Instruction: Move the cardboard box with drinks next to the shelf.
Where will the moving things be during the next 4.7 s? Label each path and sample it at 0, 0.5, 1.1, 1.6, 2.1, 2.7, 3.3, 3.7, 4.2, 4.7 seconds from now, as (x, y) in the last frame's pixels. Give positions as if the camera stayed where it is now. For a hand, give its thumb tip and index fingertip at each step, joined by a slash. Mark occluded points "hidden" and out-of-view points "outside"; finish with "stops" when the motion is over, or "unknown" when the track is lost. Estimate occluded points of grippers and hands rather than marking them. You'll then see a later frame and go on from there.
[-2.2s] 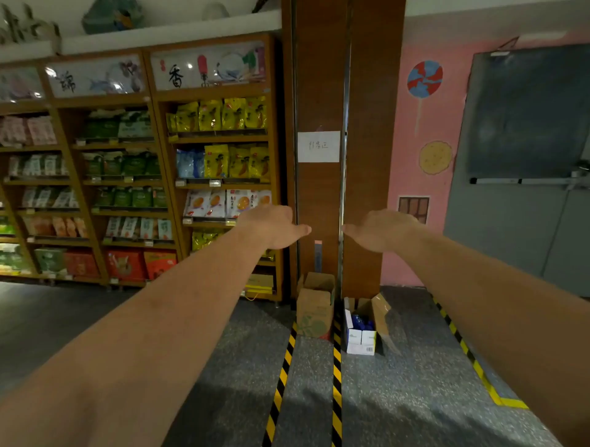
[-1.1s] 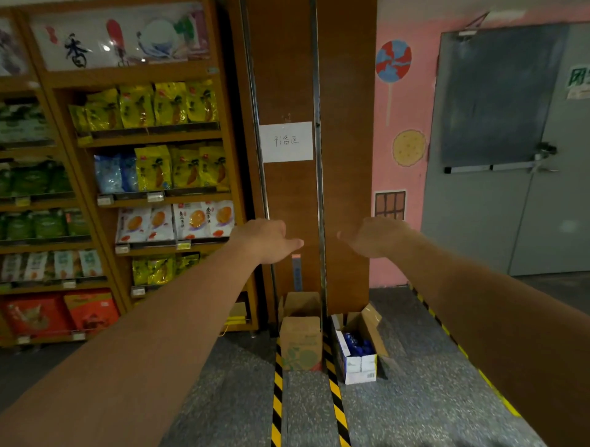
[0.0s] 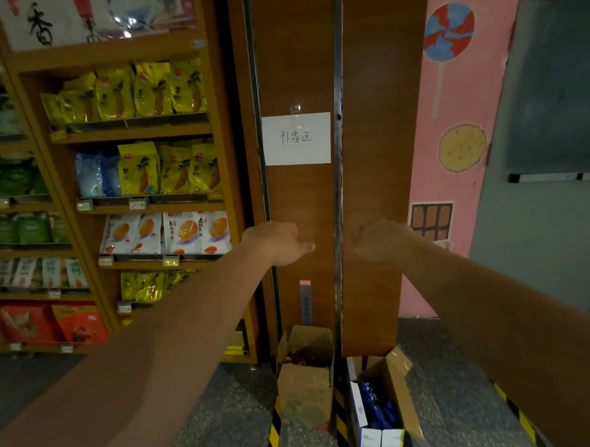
brown cardboard box of Costa coffee bottles: (305, 378) (305, 378) (305, 378) (305, 378) (305, 378) (305, 378) (305, 378) (313, 381) (314, 383) (303, 390)
left hand: (314, 242)/(293, 238) (284, 224)/(272, 221) (297, 222)/(286, 220) (314, 220)/(302, 220) (303, 230)/(295, 232) (301, 302)/(292, 305) (294, 345)/(285, 335) (289, 351)/(282, 352) (280, 356)/(277, 361) (264, 373)/(262, 380)
right hand: (344, 232)/(363, 242) (305, 221)/(322, 233) (311, 216)/(328, 221) unknown

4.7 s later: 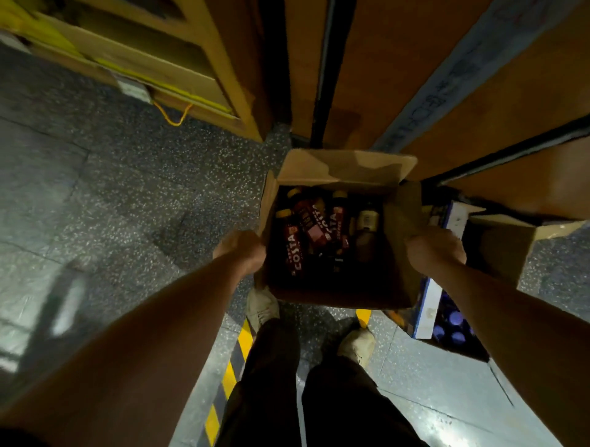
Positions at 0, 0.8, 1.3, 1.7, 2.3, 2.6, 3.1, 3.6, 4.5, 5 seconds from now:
brown cardboard box of Costa coffee bottles: (336, 233) (114, 252) outside outside outside outside outside outside outside outside
left hand: (257, 243)/(250, 251) outside outside outside outside outside outside outside outside outside
right hand: (415, 239)/(424, 244) (121, 195)/(145, 189) outside outside outside outside outside outside outside outside

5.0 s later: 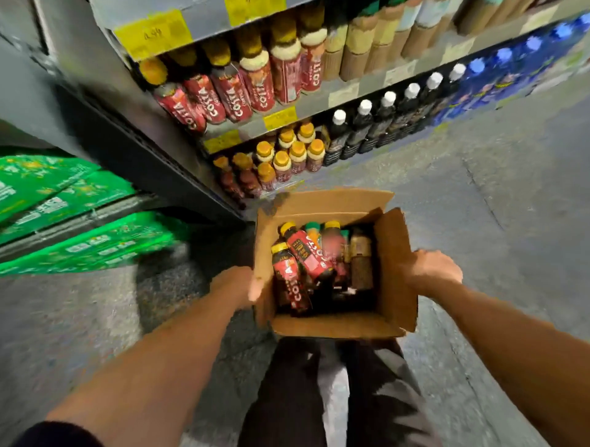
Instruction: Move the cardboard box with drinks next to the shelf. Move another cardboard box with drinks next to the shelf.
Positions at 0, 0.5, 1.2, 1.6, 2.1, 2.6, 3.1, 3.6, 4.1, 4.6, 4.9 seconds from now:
brown cardboard box of Costa coffee bottles: (332, 265) (324, 237) (329, 242) (329, 242) (329, 242) hidden hidden hidden hidden hidden hidden
left hand: (257, 285)/(245, 285) (280, 259)/(270, 266) (283, 227)/(273, 233) (236, 233)/(216, 239) outside unknown
right hand: (410, 262)/(413, 260) (379, 214)/(384, 215) (357, 204)/(363, 200) (318, 184)/(318, 174) outside unknown

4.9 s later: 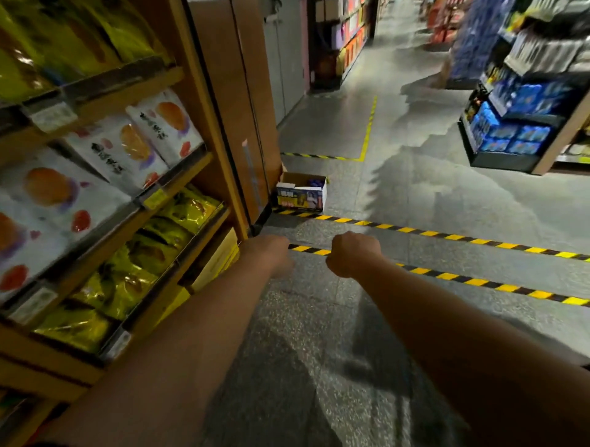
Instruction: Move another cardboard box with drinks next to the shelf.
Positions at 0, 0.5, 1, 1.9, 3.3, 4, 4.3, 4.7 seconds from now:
white and blue cardboard box of blue bottles: (301, 193) (301, 193) (301, 193) (301, 193) (304, 190) (305, 190) (306, 183) (310, 177)
left hand: (289, 254)/(281, 254) (318, 160)/(311, 163) (319, 125)/(314, 126) (311, 120)/(307, 123) (301, 194)/(299, 197) (302, 193)/(303, 196) (305, 186)/(306, 190) (317, 178)/(318, 184)
right hand: (333, 254)/(336, 249) (341, 159)/(344, 160) (334, 121)/(336, 123) (320, 114)/(319, 115) (307, 178)/(310, 177) (308, 177)/(312, 178) (308, 170)/(311, 170) (305, 161)/(305, 162)

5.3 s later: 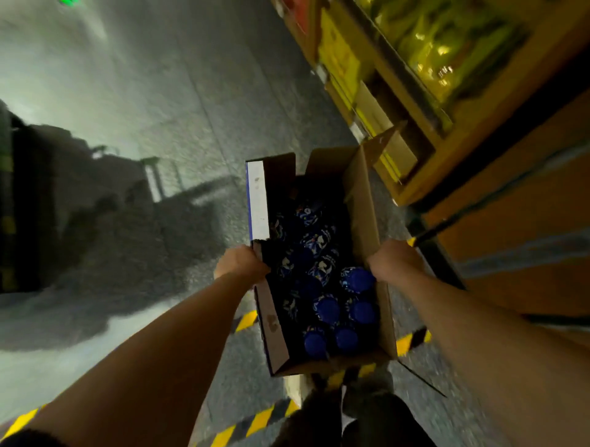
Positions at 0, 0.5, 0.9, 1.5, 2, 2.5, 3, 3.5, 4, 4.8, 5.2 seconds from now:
white and blue cardboard box of blue bottles: (320, 263) (204, 117) (128, 44) outside outside outside outside outside outside outside outside
left hand: (265, 265)/(255, 263) (135, 117)/(135, 127) (63, 47)/(57, 48) outside outside outside outside outside outside outside outside
right hand: (375, 257)/(381, 263) (250, 84)/(256, 89) (157, 3)/(165, 11) outside outside outside outside outside outside outside outside

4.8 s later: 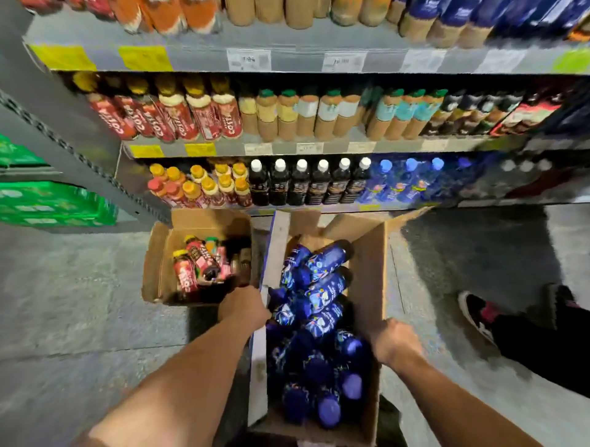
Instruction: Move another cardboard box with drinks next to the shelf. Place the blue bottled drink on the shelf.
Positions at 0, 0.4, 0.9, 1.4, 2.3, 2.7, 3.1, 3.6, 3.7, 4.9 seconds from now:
white and blue cardboard box of blue bottles: (321, 327) (326, 292) (311, 276) (304, 272) (310, 277) stops
blue Luckin coffee bottle: (317, 369) (317, 369) (317, 369) (317, 369) (309, 291) (308, 279) (348, 237) hidden hidden hidden
blue Luckin coffee bottle: (349, 346) (349, 346) (349, 346) (349, 346) (327, 305) (330, 293) (326, 247) (328, 190) (329, 181) (488, 68)
left hand: (269, 310)/(254, 307) (284, 296)/(274, 299) (282, 282)/(272, 283) (286, 278)/(271, 277) (307, 306)/(306, 294) (312, 299)/(303, 288) (318, 256)/(303, 247) (329, 185)/(317, 178) (336, 169)/(321, 162) outside
right hand: (375, 332)/(384, 333) (356, 290)/(363, 294) (335, 279)/(341, 278) (331, 272)/(336, 273) (326, 293)/(322, 285) (333, 282)/(329, 272) (347, 239)/(342, 222) (381, 166)/(383, 143) (385, 150)/(383, 122) outside

